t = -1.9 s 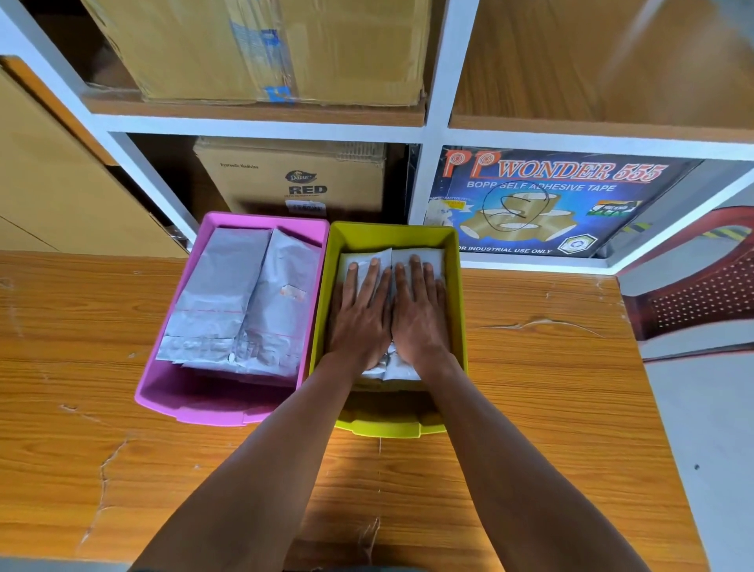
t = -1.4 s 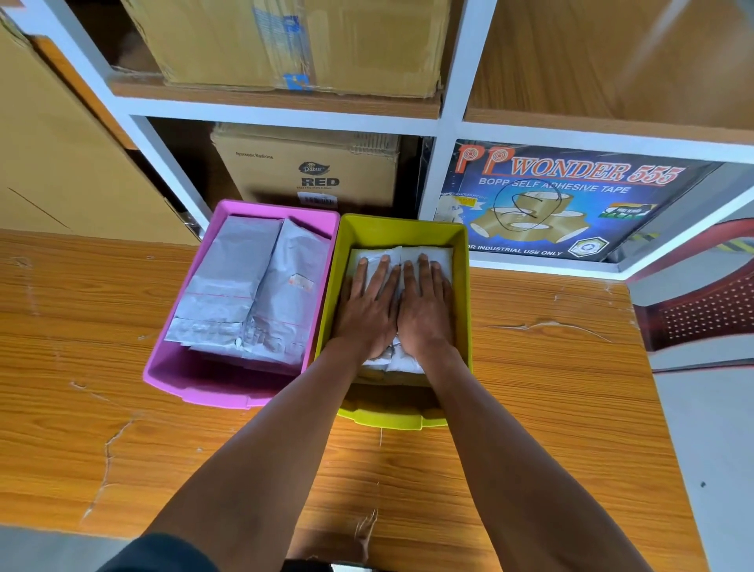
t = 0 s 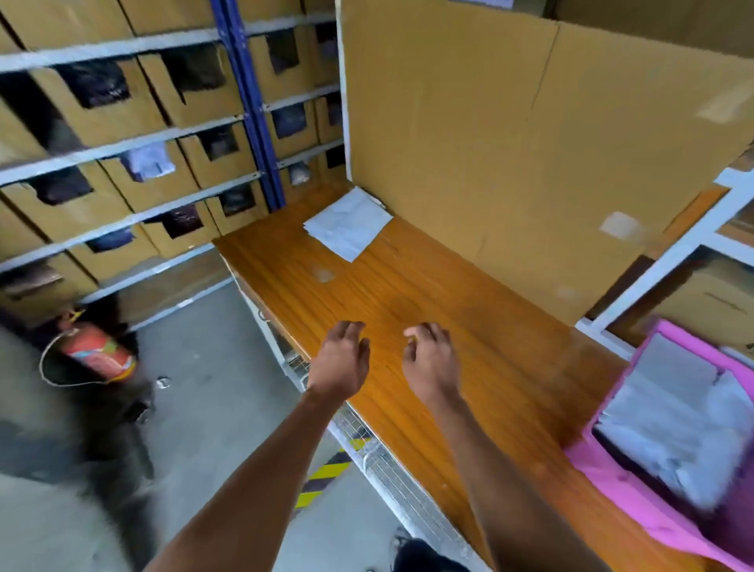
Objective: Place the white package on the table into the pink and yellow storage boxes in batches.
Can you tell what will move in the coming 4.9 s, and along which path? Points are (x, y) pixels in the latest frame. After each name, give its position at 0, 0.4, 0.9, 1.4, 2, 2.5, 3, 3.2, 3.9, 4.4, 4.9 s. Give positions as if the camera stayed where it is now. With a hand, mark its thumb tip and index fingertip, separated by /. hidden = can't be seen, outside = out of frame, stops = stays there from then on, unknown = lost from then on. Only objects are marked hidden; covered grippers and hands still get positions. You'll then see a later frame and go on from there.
left hand: (366, 341)/(361, 326) (290, 302)/(287, 296) (209, 255)/(207, 252) (179, 231)/(182, 230) (193, 215)/(197, 215) (229, 203)/(233, 204) (262, 211)/(266, 213) (272, 224)/(277, 225) (317, 285)/(324, 281) (341, 289)/(349, 279) (325, 282)/(337, 277)
right hand: (414, 349)/(408, 339) (328, 298)/(325, 292) (241, 247)/(238, 243) (191, 230)/(187, 224) (209, 217)/(211, 216) (243, 210)/(245, 208) (276, 218)/(281, 216) (288, 232)/(294, 229) (325, 289)/(332, 286) (329, 296)/(337, 293) (321, 291)/(330, 289)

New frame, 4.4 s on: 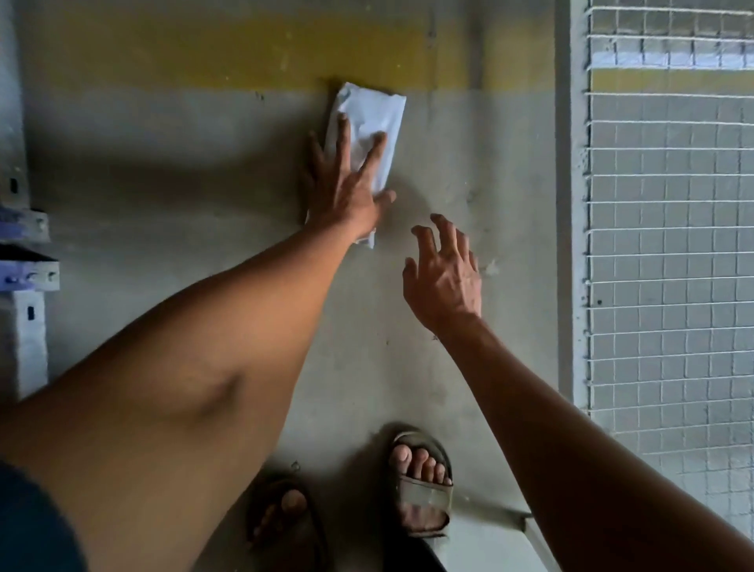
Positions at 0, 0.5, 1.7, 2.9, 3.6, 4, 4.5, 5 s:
white package: (359, 159) (346, 212) hidden hidden hidden hidden hidden hidden
left hand: (393, 197)/(380, 138) (357, 242)/(371, 181) unknown
right hand: (413, 264)/(420, 232) (410, 294)/(419, 255) unknown

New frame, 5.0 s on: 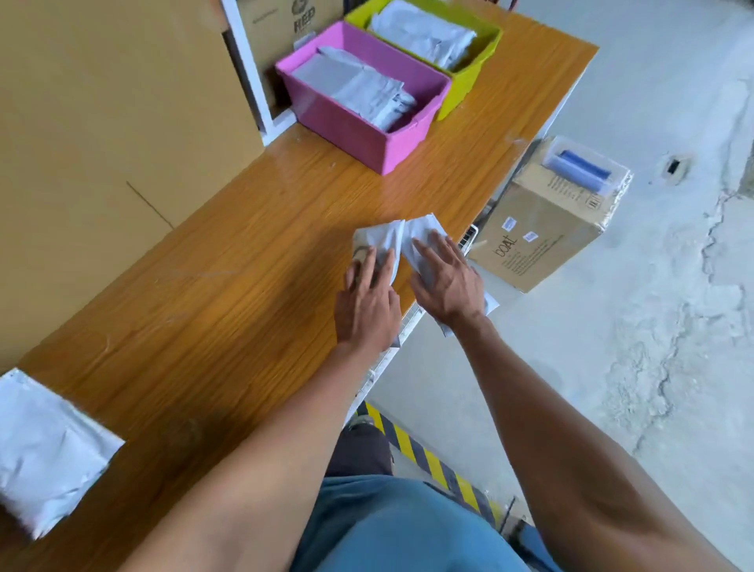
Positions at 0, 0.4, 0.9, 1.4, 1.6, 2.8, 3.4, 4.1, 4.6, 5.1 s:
white package: (376, 274) (443, 233) (490, 157) (533, 68) (531, 36) (418, 21) (408, 39) (402, 53) (404, 53) (402, 60)
white package: (445, 271) (518, 235) (554, 154) (579, 59) (569, 27) (445, 4) (432, 19) (426, 32) (424, 38) (421, 47)
left hand: (388, 291)/(390, 259) (456, 245)/(461, 216) (500, 163)/(502, 140) (544, 76)/(544, 49) (543, 43)/(537, 14) (427, 4)/outside (415, 15)/outside (409, 31)/(387, 22) (412, 33)/(391, 21) (416, 44)/(394, 31)
right hand: (414, 276)/(417, 241) (490, 231)/(499, 203) (528, 154)/(537, 131) (562, 62)/(571, 33) (552, 28)/outside outside (418, 21)/outside (411, 32)/(399, 6) (409, 40)/(397, 15) (407, 47)/(393, 26)

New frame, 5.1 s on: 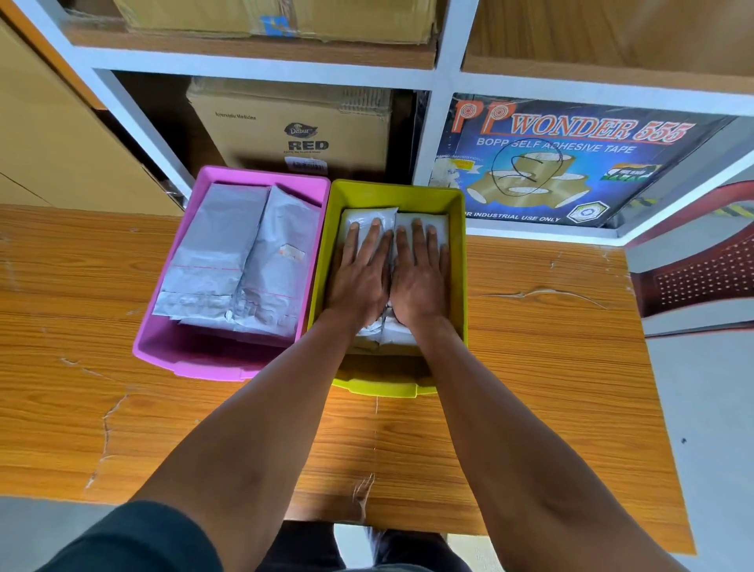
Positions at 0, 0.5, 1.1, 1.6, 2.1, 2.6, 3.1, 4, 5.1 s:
left hand: (392, 273)/(388, 236) (364, 269)/(366, 241) (138, 358)/(136, 323) outside outside outside outside outside outside
right hand: (398, 262)/(405, 229) (402, 268)/(405, 233) (197, 326)/(203, 300) outside outside outside outside outside outside

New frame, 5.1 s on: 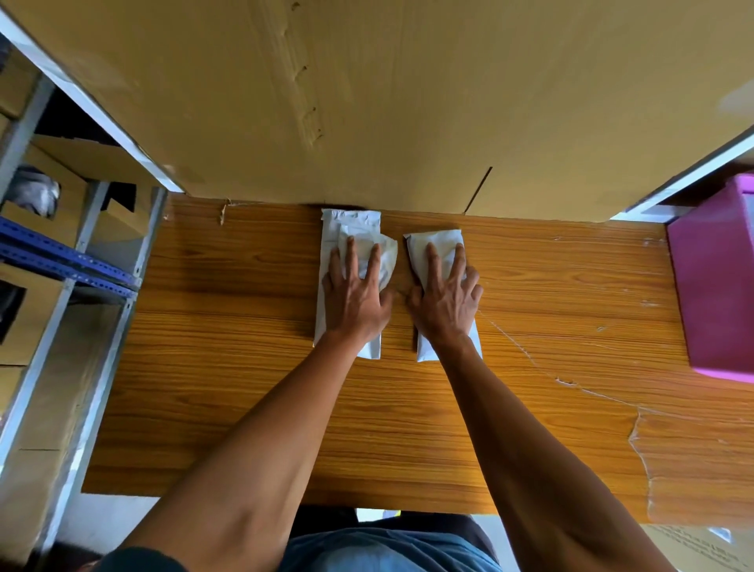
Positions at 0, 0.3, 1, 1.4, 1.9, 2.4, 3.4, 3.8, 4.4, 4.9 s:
white package: (443, 295) (449, 298) (464, 309) (540, 315) (637, 378) outside outside outside outside outside
white package: (365, 291) (371, 294) (385, 313) (439, 331) (532, 352) (697, 417) outside outside outside outside
left hand: (390, 292)/(374, 245) (394, 294)/(382, 248) (410, 305)/(400, 266) (468, 321)/(453, 279) (567, 353)/(560, 299) (746, 433)/(742, 367) outside outside outside outside
right hand: (416, 290)/(435, 252) (417, 289)/(432, 252) (439, 294)/(446, 265) (519, 298)/(527, 259) (617, 351)/(643, 309) outside outside outside outside outside

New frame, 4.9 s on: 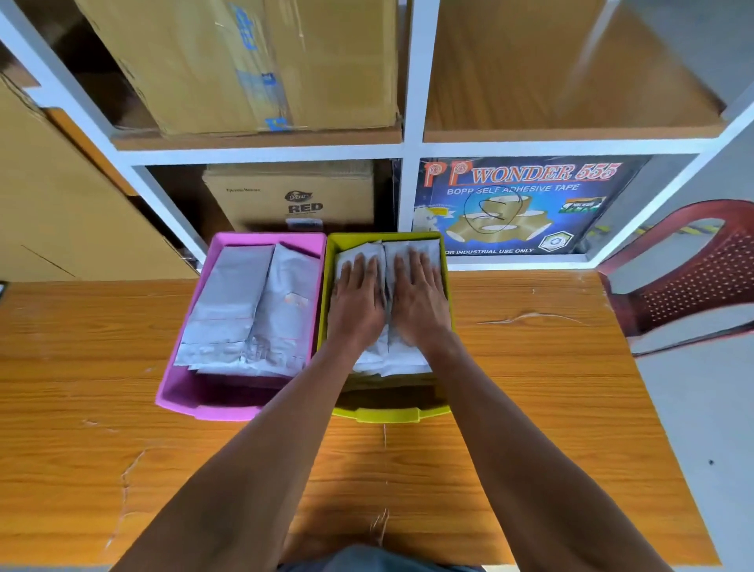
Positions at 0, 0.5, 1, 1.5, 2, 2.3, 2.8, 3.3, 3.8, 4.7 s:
left hand: (379, 286)/(369, 257) (386, 290)/(378, 259) (386, 295)/(381, 264) (388, 299)/(381, 267) (381, 294)/(375, 264) (305, 309)/(306, 281) (41, 421)/(41, 386) outside outside outside
right hand: (399, 288)/(404, 252) (391, 285)/(398, 253) (389, 292)/(398, 257) (390, 293)/(398, 260) (399, 288)/(405, 259) (367, 291)/(373, 273) (106, 382)/(113, 364) outside outside outside

